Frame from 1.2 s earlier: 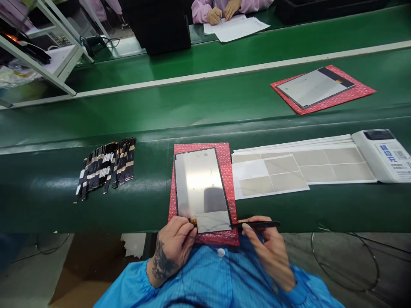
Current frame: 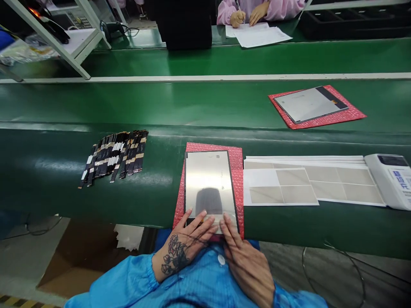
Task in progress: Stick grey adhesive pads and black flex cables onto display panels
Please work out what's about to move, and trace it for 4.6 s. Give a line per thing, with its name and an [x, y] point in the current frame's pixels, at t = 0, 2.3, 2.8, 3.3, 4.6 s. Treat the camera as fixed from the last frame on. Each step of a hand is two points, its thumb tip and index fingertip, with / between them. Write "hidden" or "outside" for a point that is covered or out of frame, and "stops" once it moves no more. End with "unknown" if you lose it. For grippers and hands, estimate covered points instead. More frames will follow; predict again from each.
black tweezers: hidden hidden [219, 204] [214, 206] [207, 211]
black flex cable: hidden [101, 147] [177, 182] [202, 191] [195, 188]
left hand: [209, 240]/[217, 227] [113, 160]/[112, 165] [205, 198]/[199, 203] [194, 230]/[201, 221] [193, 231]/[198, 228]

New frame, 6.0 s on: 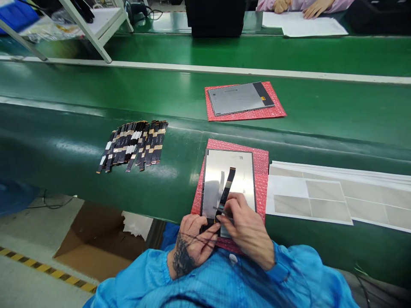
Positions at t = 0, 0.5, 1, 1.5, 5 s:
display panel on red bubble sleeve: [229, 192] [228, 195] [217, 197] [219, 190] [142, 74]
black tweezers: [224, 212] [281, 253] [255, 241] hidden hidden
black flex cable: [225, 193] [148, 64] stops
white backing sheet with grey pads: [308, 198] [308, 198] [308, 198] [306, 211] [315, 196]
left hand: [212, 235]/[219, 224] [179, 242]/[187, 229] [204, 237]/[213, 236] [199, 236]/[212, 232] [203, 100]/[202, 119]
right hand: [224, 210]/[225, 210] [263, 242]/[257, 237] [241, 238]/[241, 252] [289, 223]/[282, 205] unknown

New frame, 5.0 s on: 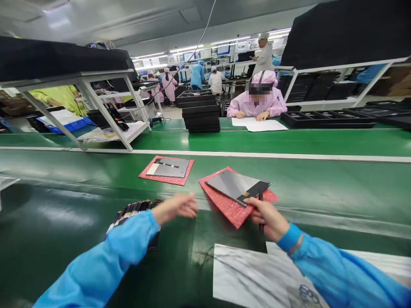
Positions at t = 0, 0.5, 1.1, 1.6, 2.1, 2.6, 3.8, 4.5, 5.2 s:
display panel on red bubble sleeve: hidden [231, 262] [235, 287] [228, 299] [229, 300] [229, 289] stops
grey adhesive pad: hidden hidden [312, 307] [312, 307] [312, 307] [312, 307] [312, 307] outside outside
white backing sheet with grey pads: [257, 278] [257, 278] [257, 278] [257, 278] [257, 278] [309, 291] [306, 285] [310, 283] [320, 284]
left hand: [195, 189]/[196, 200] [222, 288]/[224, 273] outside/[220, 306] outside [203, 290]/[205, 293] [325, 302]/[332, 277] outside/[336, 292] [318, 289]/[331, 281] outside

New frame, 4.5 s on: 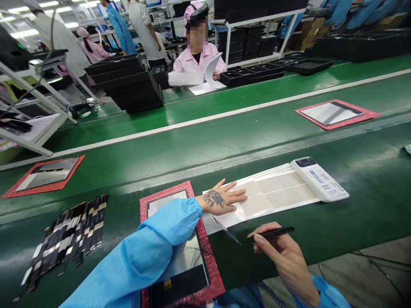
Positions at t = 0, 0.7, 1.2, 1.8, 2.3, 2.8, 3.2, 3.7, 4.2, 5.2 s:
black tweezers: [272, 233] [239, 247] [232, 252] [233, 272] stops
grey adhesive pad: [227, 231] [199, 254] [193, 261] [194, 278] stops
left hand: [237, 207]/[246, 198] [169, 254]/[179, 269] [168, 274]/[167, 278] [170, 291]/outside [171, 290]/[168, 307] [171, 289]/[167, 307] [171, 289]/[168, 307] [172, 287]/[170, 304] [172, 286]/[170, 301] [168, 293]/[169, 292]
right hand: [254, 232]/[254, 234] [224, 253]/[231, 246] [216, 260]/[224, 251] [217, 274]/[223, 271] [217, 273]/[217, 274] [217, 274]/[218, 275] [217, 273]/[218, 274] [217, 273]/[219, 271] stops

